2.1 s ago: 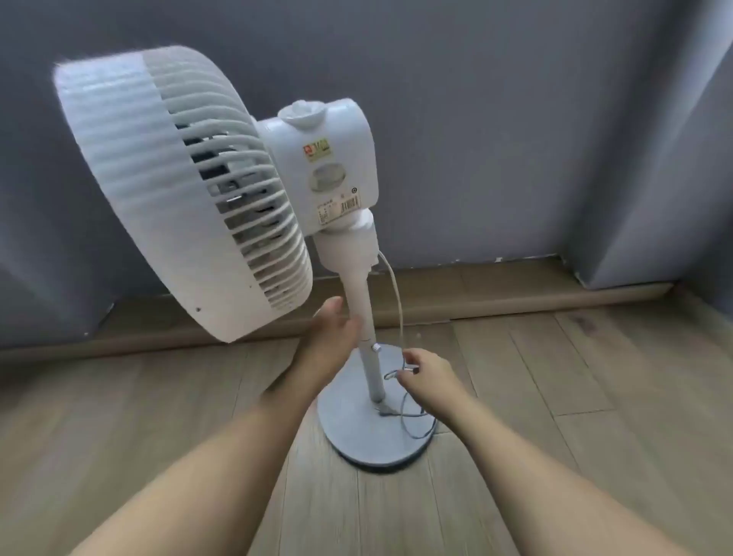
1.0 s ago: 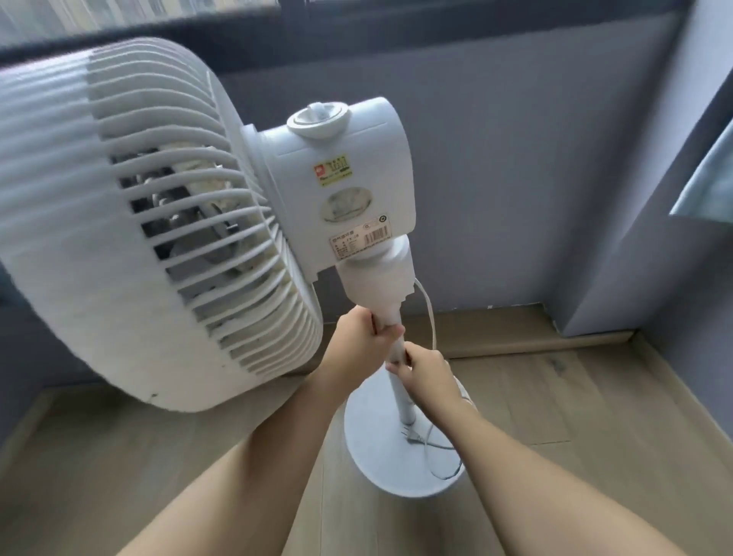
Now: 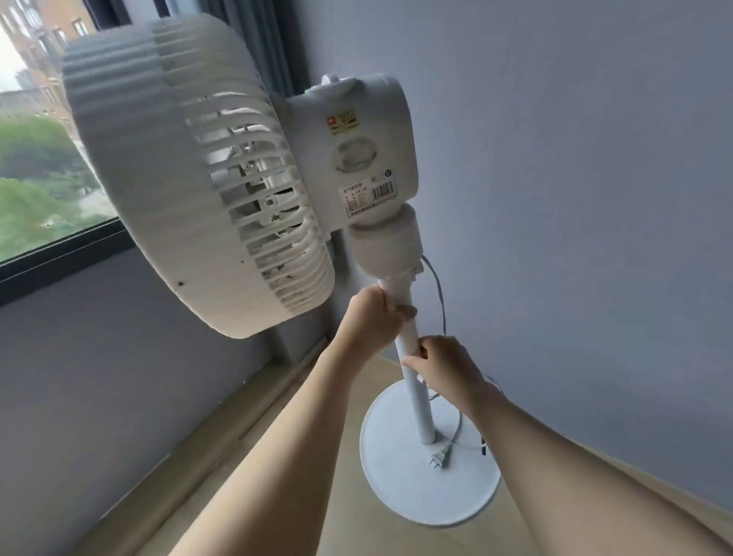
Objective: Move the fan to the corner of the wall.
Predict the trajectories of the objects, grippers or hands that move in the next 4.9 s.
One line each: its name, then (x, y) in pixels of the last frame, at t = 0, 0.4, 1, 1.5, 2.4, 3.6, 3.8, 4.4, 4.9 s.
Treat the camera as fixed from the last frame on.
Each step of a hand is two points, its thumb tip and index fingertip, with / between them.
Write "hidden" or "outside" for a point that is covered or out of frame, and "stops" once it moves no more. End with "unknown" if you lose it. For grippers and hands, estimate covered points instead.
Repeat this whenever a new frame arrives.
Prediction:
white pedestal fan: (381, 238) outside outside hidden outside outside outside outside outside
white power cord with plug: (449, 350) outside outside hidden outside outside outside outside outside
left hand: (408, 310)/(403, 307) outside outside unknown
right hand: (405, 359)/(416, 366) outside outside outside outside outside outside outside outside

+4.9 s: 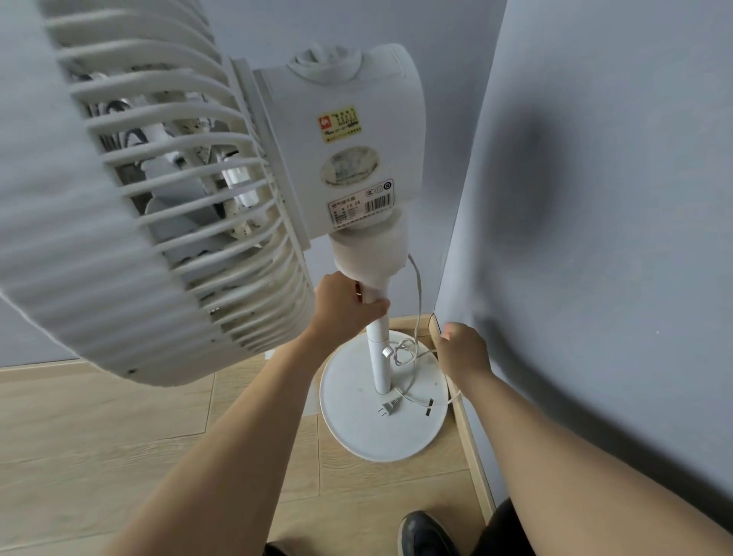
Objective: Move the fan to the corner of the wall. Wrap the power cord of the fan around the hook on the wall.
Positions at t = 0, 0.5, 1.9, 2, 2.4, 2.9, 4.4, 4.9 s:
white pedestal fan: (369, 243) (365, 233) (384, 267) stops
white power cord with plug: (417, 353) (421, 347) (597, 242) (634, 237) (669, 233) outside outside hidden
left hand: (383, 299)/(365, 299) (384, 290)/(366, 294) (601, 36)/(576, 76) (623, 10)/(594, 53) outside/(647, 7) outside outside unknown
right hand: (450, 344)/(452, 342) (428, 311)/(419, 328) (669, 166)/(626, 183) (683, 164)/(630, 151) outside unknown

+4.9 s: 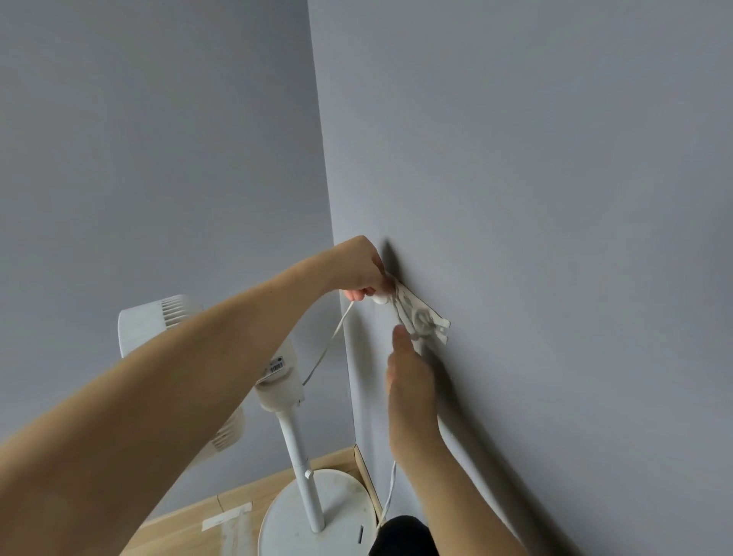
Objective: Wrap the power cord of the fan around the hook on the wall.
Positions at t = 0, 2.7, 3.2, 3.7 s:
white power cord with plug: (403, 321) (347, 249) (351, 183) (349, 107)
left hand: (382, 292)/(371, 295) (327, 249)/(330, 256) (330, 137)/(335, 144) (324, 19)/(317, 17)

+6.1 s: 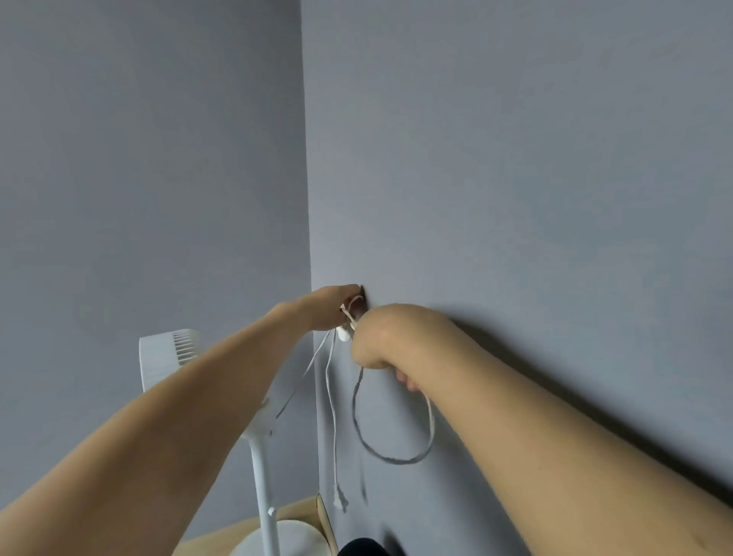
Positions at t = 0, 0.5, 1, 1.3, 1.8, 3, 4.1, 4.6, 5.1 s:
white power cord with plug: (357, 378) (348, 365) (345, 357) (342, 390) (352, 349) (324, 376) (316, 330) (332, 284) (334, 238)
left hand: (345, 313)/(351, 311) (339, 332)/(355, 302) (332, 305)/(352, 311) (333, 317)/(346, 324) (340, 314)/(342, 319) (296, 351)/(309, 355) (307, 342)/(307, 343) (313, 258)/(316, 258) (325, 212)/(321, 206)
right hand: (376, 343)/(390, 350) (349, 353)/(348, 352) (339, 361)/(334, 368) (326, 330)/(326, 359) (352, 373)/(341, 369) (332, 332)/(329, 334) (329, 326)/(333, 328) (306, 336)/(300, 341) (326, 286)/(319, 284)

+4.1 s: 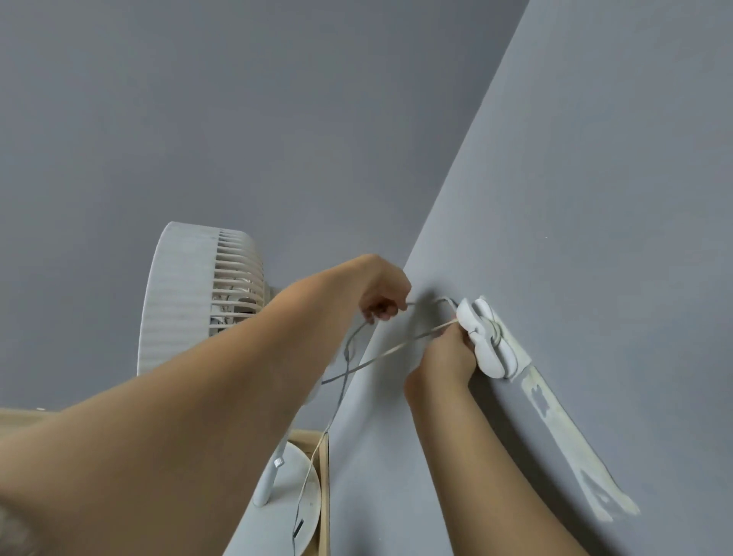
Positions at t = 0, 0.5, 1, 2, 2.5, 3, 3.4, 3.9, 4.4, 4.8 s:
white power cord with plug: (421, 304) (488, 255) (557, 181) outside hidden (539, 399) (449, 449) (398, 454) (478, 398) (483, 378)
left hand: (397, 308)/(398, 312) (480, 197)/(480, 199) (567, 118)/(558, 102) outside unknown
right hand: (452, 319)/(450, 316) (424, 336)/(409, 335) (498, 269)/(482, 256) outside unknown

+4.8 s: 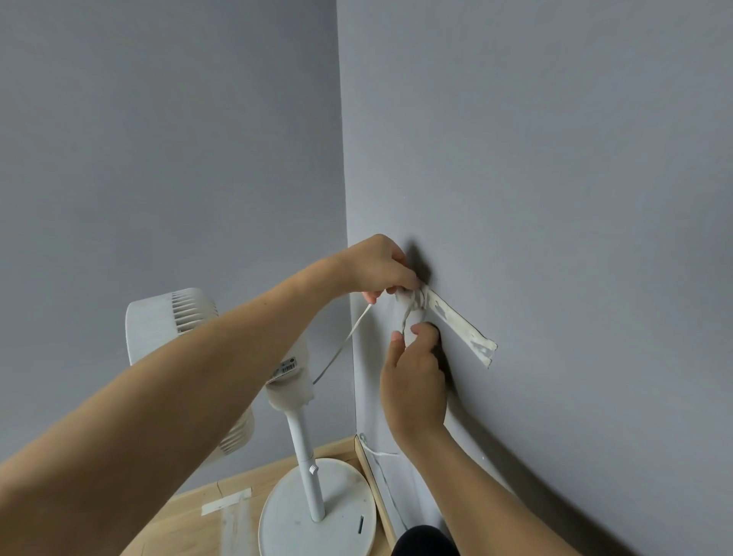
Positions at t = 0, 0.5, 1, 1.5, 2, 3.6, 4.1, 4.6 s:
white power cord with plug: (407, 315) (416, 316) (378, 338) (359, 297) (380, 239) (357, 278) (390, 383) (415, 350)
left hand: (409, 283)/(397, 288) (414, 294)/(405, 294) (336, 288)/(334, 295) (353, 310)/(367, 304) (375, 237)/(355, 244) (363, 170)/(352, 196) (411, 273)/(408, 280) (390, 279)/(401, 278)
right hand: (401, 332)/(415, 329) (411, 328)/(404, 348) (397, 323)/(388, 338) (375, 293)/(373, 293) (363, 315)/(357, 320) (533, 291)/(507, 296) unknown

